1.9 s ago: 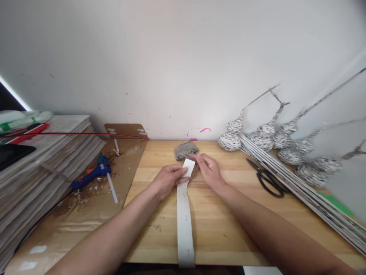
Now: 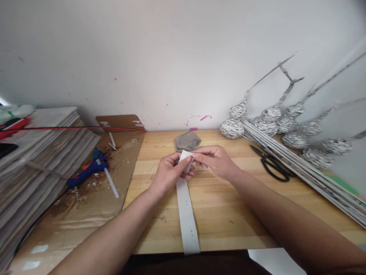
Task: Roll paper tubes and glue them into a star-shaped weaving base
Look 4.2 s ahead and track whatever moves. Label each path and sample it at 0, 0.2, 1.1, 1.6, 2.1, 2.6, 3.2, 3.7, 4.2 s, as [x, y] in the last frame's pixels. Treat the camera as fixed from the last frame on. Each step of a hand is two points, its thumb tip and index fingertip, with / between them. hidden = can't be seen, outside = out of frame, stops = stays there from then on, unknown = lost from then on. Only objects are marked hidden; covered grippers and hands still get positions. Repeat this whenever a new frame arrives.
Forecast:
long white paper strip: [185, 201] [190, 203] [193, 203] [189, 203] [178, 199] [176, 197] [178, 201] stops
left hand: [192, 158]/[193, 161] [195, 162]/[201, 166] [192, 164]/[200, 163] [192, 161]/[199, 163] [186, 156]/[193, 159] [187, 154]/[192, 159] [192, 159]/[195, 164] stops
right hand: [193, 156]/[188, 157] [195, 154]/[192, 157] [194, 153]/[193, 158] [192, 154]/[192, 159] [177, 211]/[177, 219] [195, 160]/[189, 161] [192, 157]/[187, 157] stops

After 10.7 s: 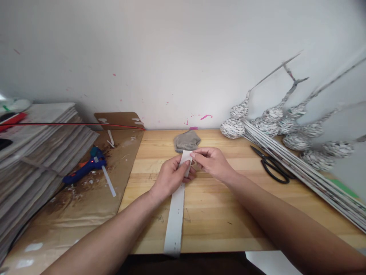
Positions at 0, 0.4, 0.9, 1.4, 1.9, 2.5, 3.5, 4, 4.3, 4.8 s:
left hand: [192, 160]/[192, 166] [191, 161]/[194, 167] [192, 162]/[196, 166] [193, 166]/[193, 167] [191, 161]/[196, 164] [190, 159]/[193, 165] [193, 169]/[195, 169] [195, 165]/[195, 168] stops

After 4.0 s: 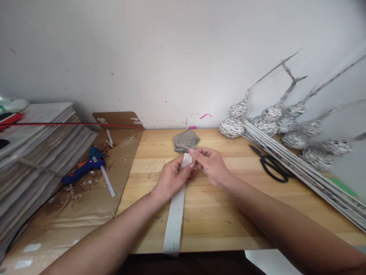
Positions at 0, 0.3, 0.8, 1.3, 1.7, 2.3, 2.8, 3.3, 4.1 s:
right hand: [191, 149]/[196, 159] [190, 153]/[189, 154] [189, 155]/[189, 157] [190, 154]/[188, 159] [191, 152]/[191, 159] [191, 151]/[193, 159] [189, 153]/[193, 158] [189, 156]/[188, 157] [190, 151]/[192, 160]

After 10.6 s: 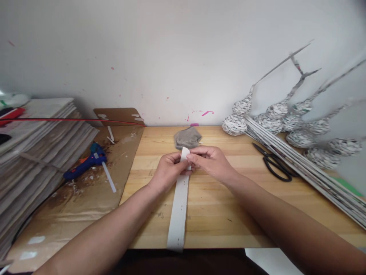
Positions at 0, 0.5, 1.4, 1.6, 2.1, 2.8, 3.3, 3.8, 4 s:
left hand: [194, 159]/[195, 160] [197, 167]/[194, 167] [198, 165]/[199, 168] [198, 164]/[199, 168] [200, 166]/[204, 170] [201, 168]/[206, 171] [203, 169]/[206, 173] stops
right hand: [188, 157]/[186, 158] [188, 156]/[190, 158] [187, 157]/[190, 159] [187, 157]/[191, 158] [189, 155]/[195, 159] [189, 157]/[195, 159] [189, 157]/[191, 162] [190, 156]/[192, 160] [190, 157]/[195, 159]

